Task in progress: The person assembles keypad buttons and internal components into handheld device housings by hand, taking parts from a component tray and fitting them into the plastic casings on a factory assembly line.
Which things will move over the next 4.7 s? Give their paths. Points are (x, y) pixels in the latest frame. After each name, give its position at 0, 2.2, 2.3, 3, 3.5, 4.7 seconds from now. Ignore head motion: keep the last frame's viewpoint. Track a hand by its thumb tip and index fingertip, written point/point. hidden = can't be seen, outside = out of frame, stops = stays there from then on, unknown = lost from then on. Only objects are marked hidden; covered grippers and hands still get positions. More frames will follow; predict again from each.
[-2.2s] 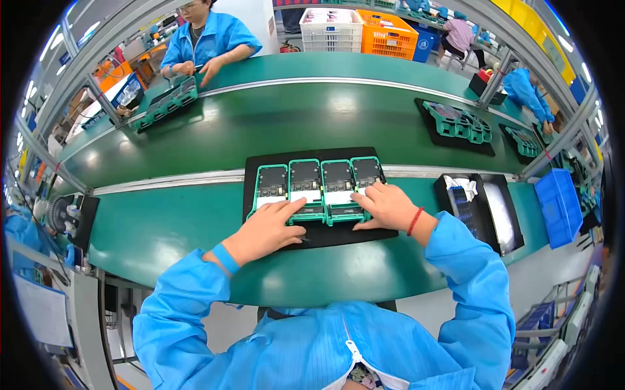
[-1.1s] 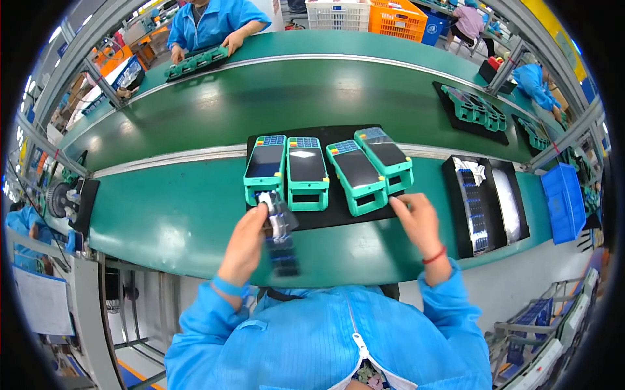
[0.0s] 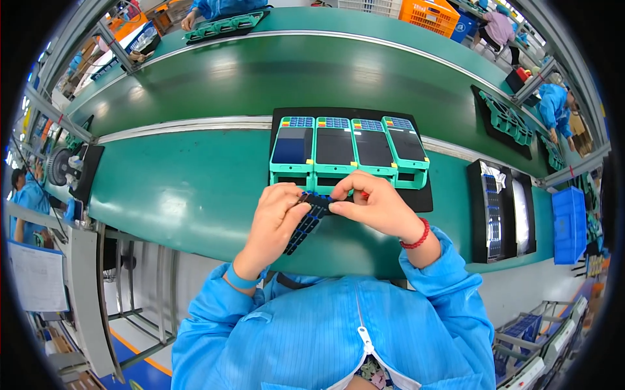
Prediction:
sheet of black adhesive strips: (307, 222) (308, 202) (313, 204) (322, 206) hidden hidden
left hand: (305, 207)/(303, 205) (301, 196)/(297, 195) (307, 200)/(302, 198) (317, 209)/(309, 207) (320, 206)/(311, 204) (354, 202)/(345, 198)
right hand: (337, 209)/(339, 198) (342, 176)/(348, 176) (345, 171)/(349, 172) (342, 169)/(345, 170) (353, 162)/(363, 148) (379, 166)/(383, 165)

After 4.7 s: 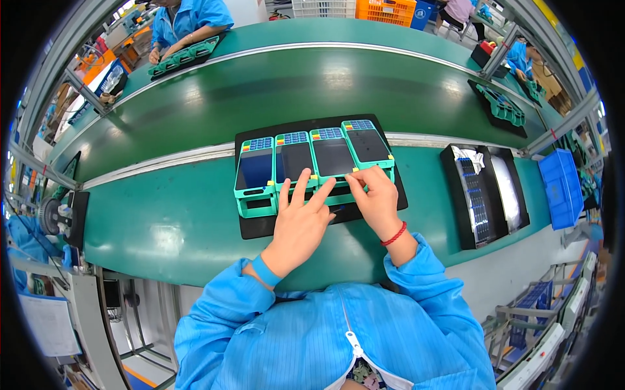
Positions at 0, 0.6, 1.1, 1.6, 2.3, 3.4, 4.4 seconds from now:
black foam tray: (316, 175) (316, 175) (316, 175) (316, 175) (338, 165) (357, 78) (357, 78)
sheet of black adhesive strips: hidden (320, 232) (340, 222) hidden hidden (259, 223) (294, 216)
left hand: (330, 218)/(320, 217) (327, 208)/(323, 203) (344, 200)/(340, 203) (363, 192)/(351, 190) (336, 179)/(328, 180) (239, 189)/(255, 196) (286, 184)/(291, 188)
right hand: (350, 178)/(354, 176) (347, 184)/(356, 180) (391, 167)/(394, 168) (379, 156)/(389, 151) (370, 175)/(370, 192) (275, 148)/(278, 156) (302, 186)/(304, 186)

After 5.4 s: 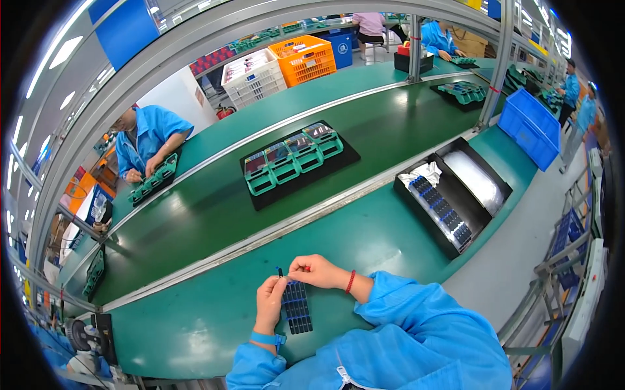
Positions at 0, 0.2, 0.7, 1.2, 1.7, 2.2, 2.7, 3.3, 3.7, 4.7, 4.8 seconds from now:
sheet of black adhesive strips: (296, 305) (292, 306) (291, 307) (294, 309) (293, 308) (290, 309) (283, 310) (283, 310) (286, 310) (281, 314) (281, 315)
left hand: (283, 279)/(288, 280) (282, 280)/(287, 282) (275, 282)/(282, 282) (279, 282)/(288, 284) (280, 282)/(288, 286) (276, 283)/(283, 288) (270, 286)/(275, 289) (268, 285)/(271, 293) (267, 284)/(267, 294) (265, 290)/(269, 295) (265, 291)/(269, 296)
right hand: (291, 276)/(291, 275) (288, 278)/(289, 277) (283, 277)/(291, 279) (287, 277)/(299, 281) (286, 277)/(296, 281) (283, 278)/(293, 283) (274, 281)/(284, 284) (272, 282)/(285, 284) (271, 280)/(286, 282) (268, 283)/(279, 286) (267, 284)/(279, 286)

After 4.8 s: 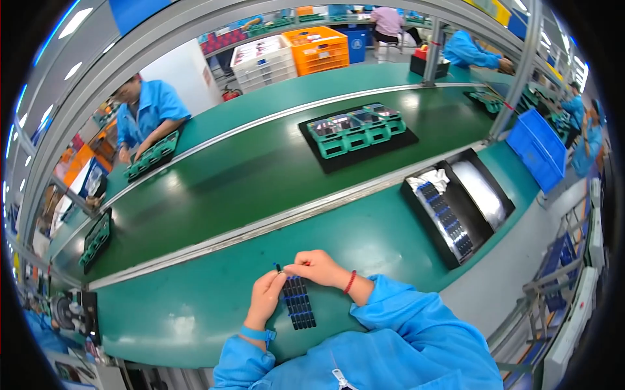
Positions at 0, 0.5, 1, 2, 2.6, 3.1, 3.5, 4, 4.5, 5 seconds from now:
sheet of black adhesive strips: (298, 302) (302, 298) (302, 298) (300, 299) (299, 300) (290, 303) (292, 300) (287, 295) stops
left hand: (284, 276)/(286, 281) (290, 274)/(294, 278) (290, 274)/(293, 279) (288, 274)/(290, 280) (287, 275)/(290, 280) (275, 274)/(276, 283) (277, 270)/(283, 277) (272, 269)/(279, 275) stops
right hand: (287, 269)/(297, 272) (294, 267)/(302, 272) (294, 267)/(302, 271) (292, 268)/(301, 272) (290, 269)/(299, 273) (281, 272)/(283, 269) (282, 267)/(296, 270) (285, 257)/(297, 264) stops

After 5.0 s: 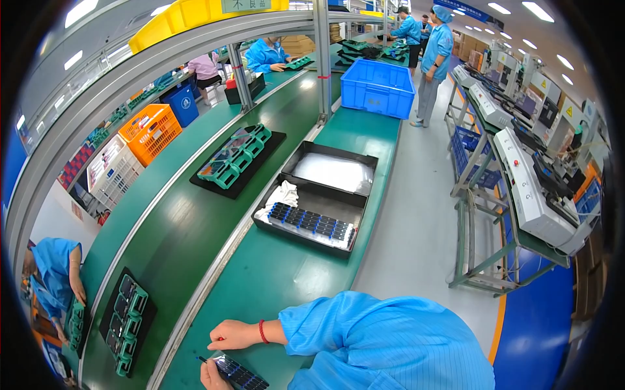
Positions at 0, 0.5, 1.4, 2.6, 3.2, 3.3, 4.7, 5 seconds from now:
sheet of black adhesive strips: (239, 373) (239, 373) (223, 385) outside outside outside outside (218, 388)
green handheld device housing: (123, 360) (123, 360) (123, 360) (179, 377) (185, 365) (186, 364) (197, 342) (197, 342)
green handheld device housing: (121, 335) (121, 335) (121, 335) (121, 335) (201, 347) (202, 347) (176, 358) (178, 357)
green handheld device housing: (126, 312) (126, 312) (126, 312) (126, 312) (216, 322) (217, 321) (226, 275) (224, 278)
green handheld device housing: (132, 292) (132, 292) (132, 292) (132, 292) (226, 292) (227, 291) (221, 308) (221, 308)
left hand: (210, 362)/(218, 357) (209, 361)/(218, 357) (198, 375)/(207, 374) outside (237, 377)/(231, 371) (237, 377)/(231, 371) outside/(200, 385) (186, 382)/(196, 378)
right hand: (212, 348)/(224, 345) (211, 348)/(223, 345) (174, 294)/(179, 299) (285, 293)/(283, 286) (266, 328)/(233, 307) (264, 329)/(233, 311) (269, 295)/(264, 273) (272, 305)/(241, 261)

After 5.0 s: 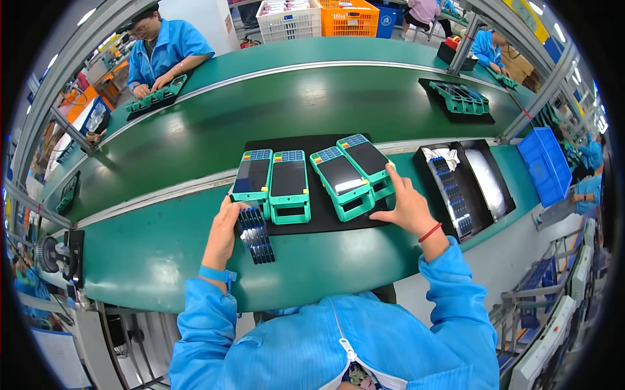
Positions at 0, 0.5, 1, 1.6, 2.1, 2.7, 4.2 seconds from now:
sheet of black adhesive strips: (255, 235) (281, 242) (273, 247) (247, 264) (248, 256) (248, 244) (300, 235)
left hand: (233, 205)/(246, 210) (260, 214)/(272, 217) (264, 229)/(271, 230) (237, 235)/(243, 242) (258, 240)/(248, 240) (226, 223)/(237, 223) (294, 242)/(287, 240)
right hand: (376, 218)/(393, 165) (365, 219)/(385, 170) (364, 212)/(369, 193) (280, 209)/(283, 206) (270, 197)/(271, 193) (262, 231)/(259, 210) (309, 202)/(311, 199)

